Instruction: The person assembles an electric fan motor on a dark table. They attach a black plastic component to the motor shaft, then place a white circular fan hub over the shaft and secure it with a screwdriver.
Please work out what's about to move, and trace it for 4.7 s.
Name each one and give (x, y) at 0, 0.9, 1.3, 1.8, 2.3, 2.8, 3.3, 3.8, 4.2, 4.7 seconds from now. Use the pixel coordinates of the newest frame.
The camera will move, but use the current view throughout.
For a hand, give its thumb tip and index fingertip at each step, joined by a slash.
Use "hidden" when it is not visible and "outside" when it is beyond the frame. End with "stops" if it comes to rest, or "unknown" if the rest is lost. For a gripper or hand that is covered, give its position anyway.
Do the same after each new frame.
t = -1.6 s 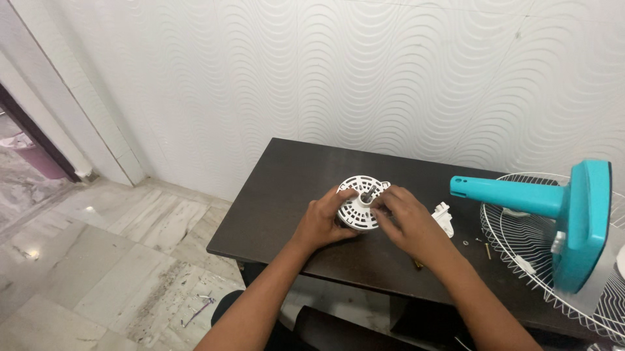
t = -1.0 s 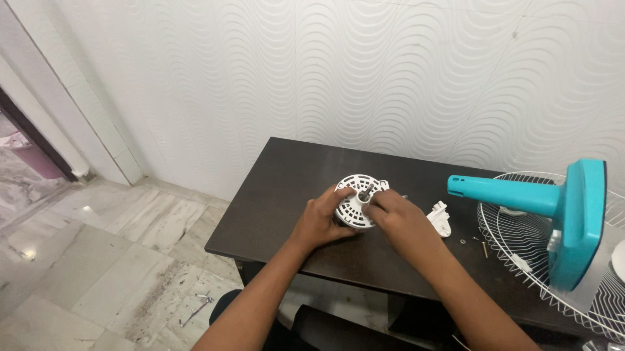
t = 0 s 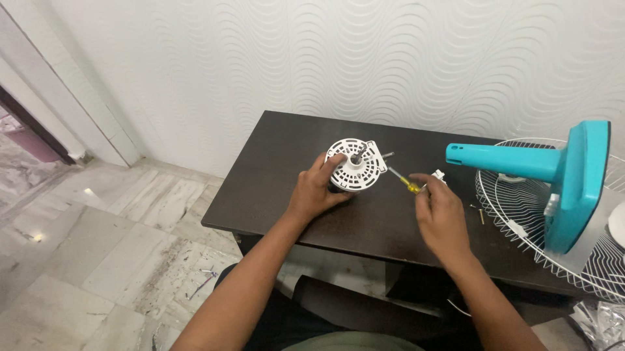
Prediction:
yellow-handled screwdriver: (409, 184) hidden hidden (379, 181) (379, 180) (376, 176) stops
right hand: (418, 191)/(413, 181) (394, 179)/(377, 172) (391, 179)/(378, 173) (386, 185)/(390, 173) (384, 184)/(391, 174) (373, 180)/(394, 173) (371, 179)/(394, 172) (377, 174)/(391, 162) (375, 176)/(390, 163) (378, 178)/(381, 158)

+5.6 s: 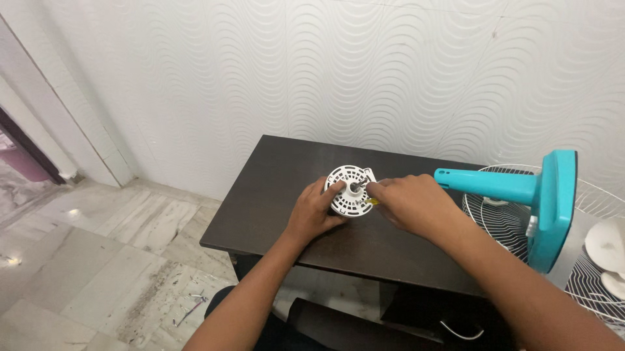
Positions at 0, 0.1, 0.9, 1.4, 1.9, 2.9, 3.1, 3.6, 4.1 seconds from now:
fan motor with white round vented cover: (350, 191) (351, 192) (354, 197) (354, 196) (355, 200) (359, 207) stops
yellow-handled screwdriver: (373, 201) (374, 201) hidden hidden (374, 217) (387, 230) (381, 233) stops
left hand: (349, 218)/(344, 182) (350, 218)/(345, 183) (346, 221)/(349, 189) (346, 221)/(349, 188) (350, 221)/(353, 192) (352, 214)/(359, 200) (350, 210)/(360, 202) stops
right hand: (379, 205)/(382, 195) (377, 207)/(385, 198) (381, 219)/(387, 217) (391, 224)/(384, 216) (386, 229)/(386, 215) (383, 237)/(385, 227) (380, 241)/(382, 230) (385, 226)/(385, 231) (385, 241)/(383, 228)

